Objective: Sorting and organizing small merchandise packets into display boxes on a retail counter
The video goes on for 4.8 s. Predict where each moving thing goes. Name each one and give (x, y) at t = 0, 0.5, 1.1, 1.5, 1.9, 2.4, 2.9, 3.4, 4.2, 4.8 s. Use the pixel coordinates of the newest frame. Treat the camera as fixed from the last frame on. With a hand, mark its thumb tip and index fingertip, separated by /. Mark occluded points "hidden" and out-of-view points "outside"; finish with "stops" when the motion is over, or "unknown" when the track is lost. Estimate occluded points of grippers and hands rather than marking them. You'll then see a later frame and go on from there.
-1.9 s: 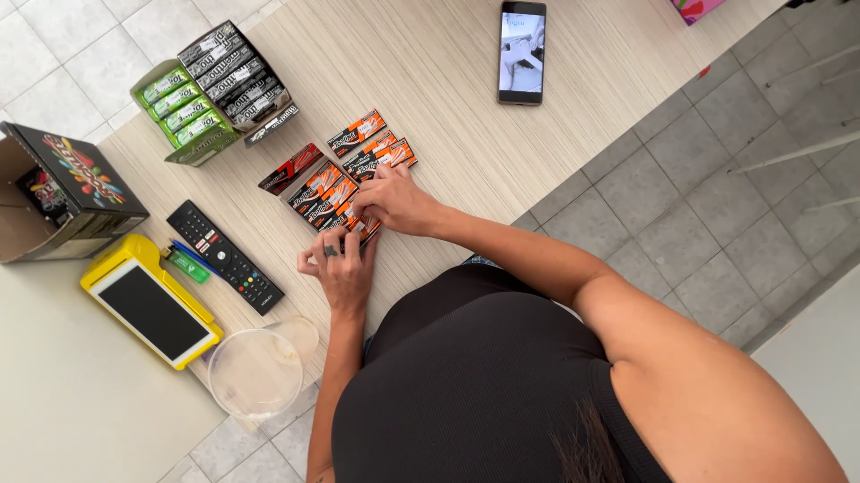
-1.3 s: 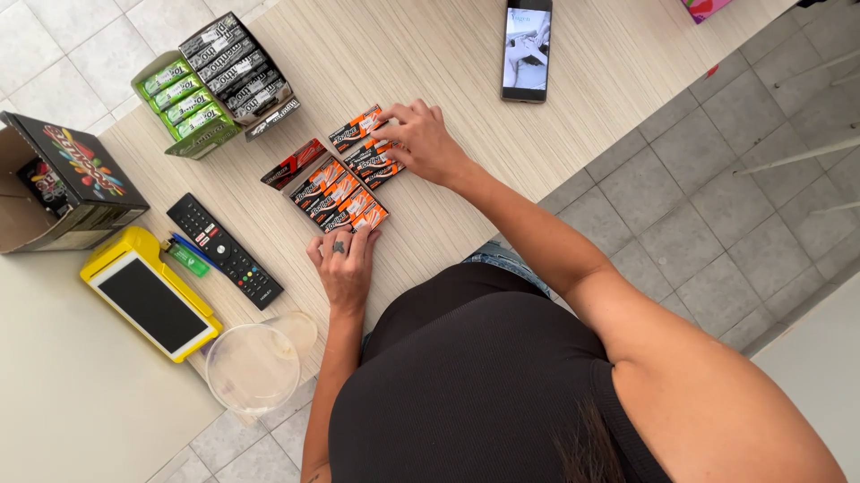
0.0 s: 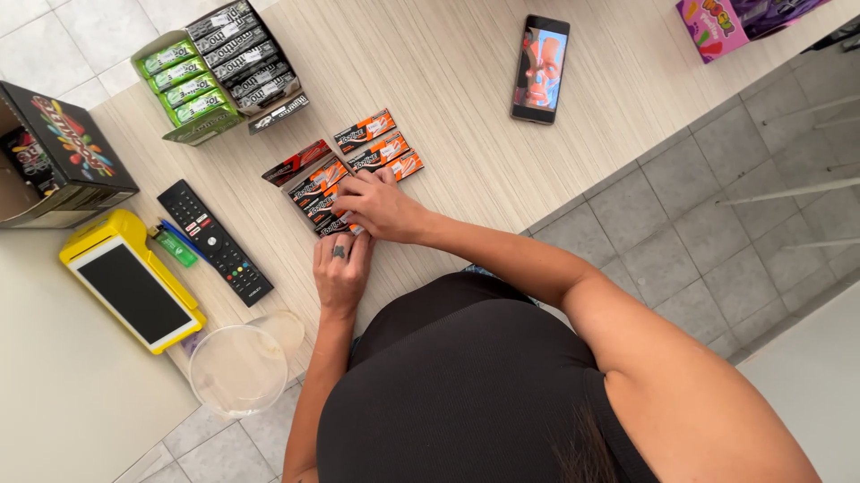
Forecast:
orange and black gum pack: (395, 169) (395, 169) (390, 170) (390, 172) (349, 187) (326, 192) (324, 192) (323, 187) (323, 187) hidden
orange and black gum pack: (364, 130) (364, 130) (364, 130) (364, 130) (364, 130) (364, 130) (364, 130) (364, 130) (355, 146) (315, 175)
left hand: (370, 233)/(364, 234) (375, 230)/(367, 224) (375, 232)/(369, 224) (374, 232)/(369, 225) (374, 231)/(367, 225) (372, 232)/(365, 227) (370, 232)/(365, 228) (372, 230)/(363, 224) (375, 233)/(357, 203) (373, 232)/(353, 203)
right hand: (344, 217)/(339, 212) (362, 197)/(345, 204) (383, 189)/(380, 171) (396, 191)/(386, 174) (343, 203)/(336, 183) (329, 206)/(317, 199) (330, 207)/(325, 207) (343, 187)/(331, 195) (372, 139)/(366, 125) (323, 168)/(320, 173)

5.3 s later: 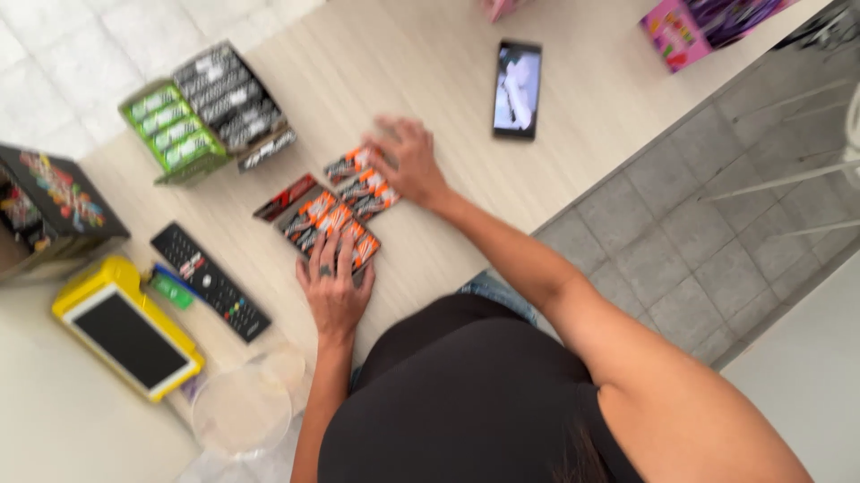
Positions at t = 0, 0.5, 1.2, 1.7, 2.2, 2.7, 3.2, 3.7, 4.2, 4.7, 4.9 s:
orange and black gum pack: (352, 162) (363, 189) (343, 243) (339, 240) (339, 240) hidden hidden hidden hidden hidden hidden
orange and black gum pack: (363, 185) (363, 185) (363, 185) (372, 188) (349, 197) (321, 230) (325, 229) (325, 229) hidden hidden hidden
orange and black gum pack: (374, 203) (374, 203) (374, 203) (374, 203) (374, 203) (374, 203) (387, 206) (398, 212) (312, 219) stops
left hand: (369, 259)/(350, 233) (370, 261)/(350, 233) (373, 261)/(356, 257) (375, 260)/(363, 261) (371, 261)/(360, 261) (372, 259)/(360, 259) (373, 258)/(360, 248) (371, 262)/(358, 245) (371, 262)/(359, 246) (371, 265)/(358, 250) (363, 271)/(318, 246)
right hand: (368, 156)/(365, 142) (382, 178)/(375, 169) (354, 245)/(356, 243) (379, 195)/(375, 173) (354, 190)/(355, 189) (338, 235)/(337, 232) (392, 208)/(384, 196) (404, 206)/(407, 203) (316, 221)/(312, 218) (326, 229)/(321, 222) (340, 206)/(328, 187)

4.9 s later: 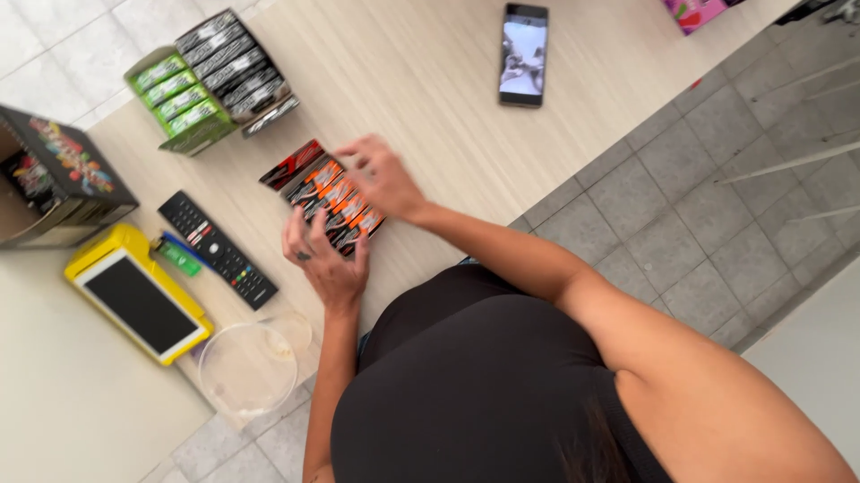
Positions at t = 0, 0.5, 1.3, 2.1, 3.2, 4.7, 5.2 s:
orange and black gum display box: (324, 197) (323, 193) (354, 198) (366, 207) (369, 206) (363, 203) (173, 123)
left hand: (368, 235)/(322, 210) (321, 248)/(288, 218) (378, 241)/(292, 221) (392, 243)/(302, 217) (395, 239)/(310, 210) (389, 228)/(307, 212) (238, 143)/(90, 166)
right hand: (345, 172)/(332, 152) (330, 213)/(326, 151) (389, 194)/(322, 190) (409, 203)/(384, 152) (415, 199)/(397, 166) (440, 195)/(406, 161) (444, 175)/(423, 167)

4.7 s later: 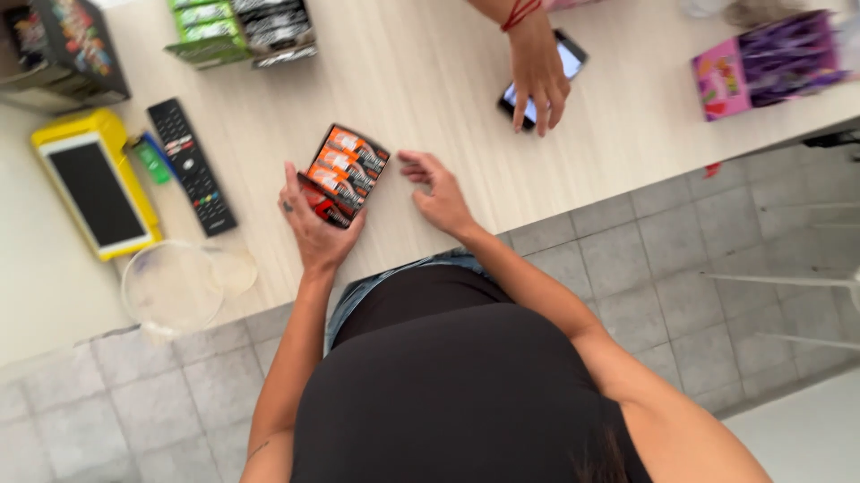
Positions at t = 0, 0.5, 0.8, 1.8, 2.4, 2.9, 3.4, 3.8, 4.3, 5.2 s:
orange and black gum display box: (343, 174) (174, 33) outside outside (128, 29) (135, 30) (138, 17) stops
black Rocklets cardboard display box: (54, 54) (54, 54) (54, 54) (54, 54) (54, 54) (54, 54) (54, 54) (62, 43) (47, 34) (383, 136)
left hand: (360, 207)/(283, 164) (236, 75)/(72, 44) (129, 23)/outside (140, 14)/outside (173, 37)/outside (187, 55)/(104, 36) (130, 14)/(103, 28) (44, 70)/(43, 91) (38, 54)/(11, 53) (343, 171)/(356, 170)
right hand: (421, 193)/(399, 150) (429, 176)/(411, 161) (425, 174)/(409, 165) (418, 171)/(403, 169) (416, 170)/(402, 167) (428, 170)/(412, 166) (434, 168)/(420, 162) (439, 172)/(423, 166) (437, 174)/(423, 170) (475, 150)/(475, 139)

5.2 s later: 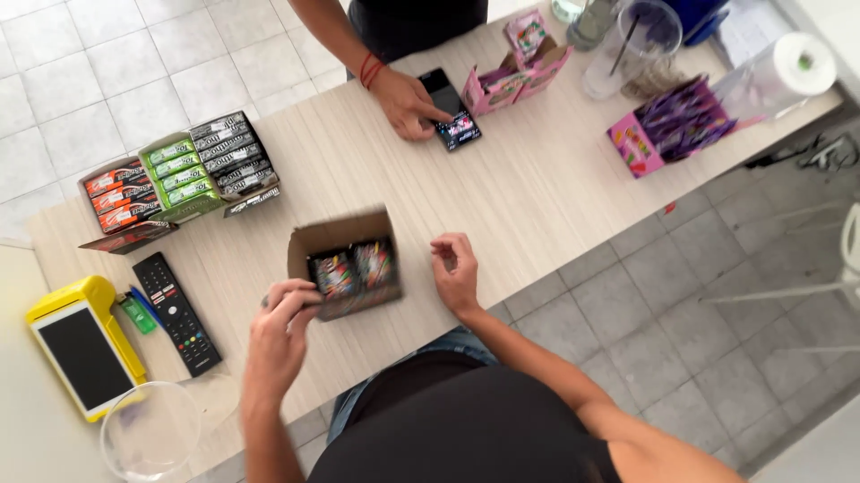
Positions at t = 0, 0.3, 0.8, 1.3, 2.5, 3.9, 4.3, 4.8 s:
black Rocklets cardboard display box: (345, 264) (305, 292) (276, 284) stops
black Rocklets candy packet: hidden hidden hidden hidden hidden (340, 245) (376, 259) (374, 263)
left hand: (312, 305)/(323, 302) (249, 313)/(269, 303) (297, 312)/(297, 274) (292, 294)/(289, 269) (301, 290)/(289, 273) (342, 274)/(353, 256) (152, 331)/(194, 282) (296, 300)/(292, 279)
right hand: (434, 254)/(431, 246) (407, 255)/(403, 231) (334, 291)/(323, 253) (410, 205)/(454, 122) (366, 229)/(370, 203) (369, 242)/(367, 209) (389, 253)/(397, 231) (374, 267)/(382, 246)

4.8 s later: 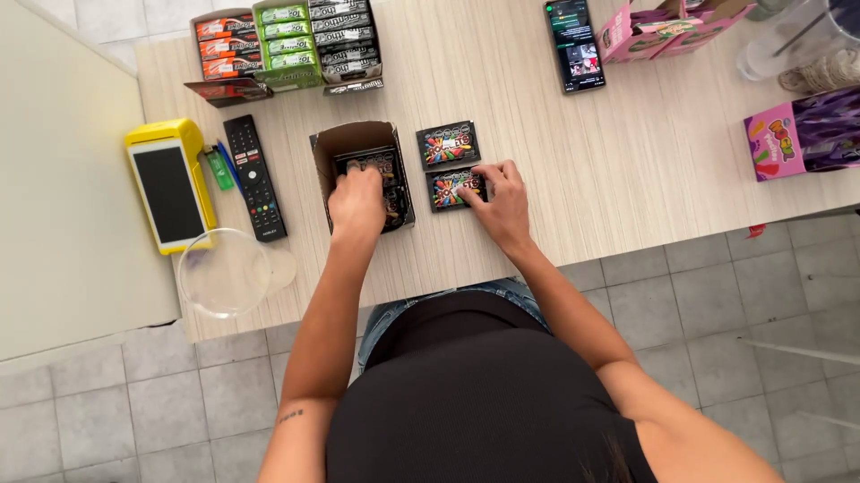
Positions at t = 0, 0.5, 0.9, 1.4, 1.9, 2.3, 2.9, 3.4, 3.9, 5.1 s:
black Rocklets candy packet: hidden hidden (381, 193) (461, 145) (461, 138) (453, 144) (445, 146) stops
black Rocklets candy packet: hidden hidden hidden hidden hidden (365, 166) (374, 163) (400, 177) (457, 184) (424, 178)
left hand: (368, 203)/(370, 181) (368, 185)/(370, 188) (386, 199)/(388, 191) (375, 177)/(374, 171) (375, 165)/(365, 152) (370, 190)/(380, 198) (368, 173)/(365, 157) (396, 178)/(375, 150) (370, 200)/(386, 181) (399, 205)/(396, 197)
right hand: (458, 191)/(472, 172) (468, 190)/(481, 172) (442, 210)/(460, 170) (470, 145)/(482, 125) (473, 130)/(487, 118) (460, 137)/(480, 130) (456, 135)/(477, 127) (419, 183)/(441, 146) (466, 186)/(483, 172) (413, 218)/(438, 158)

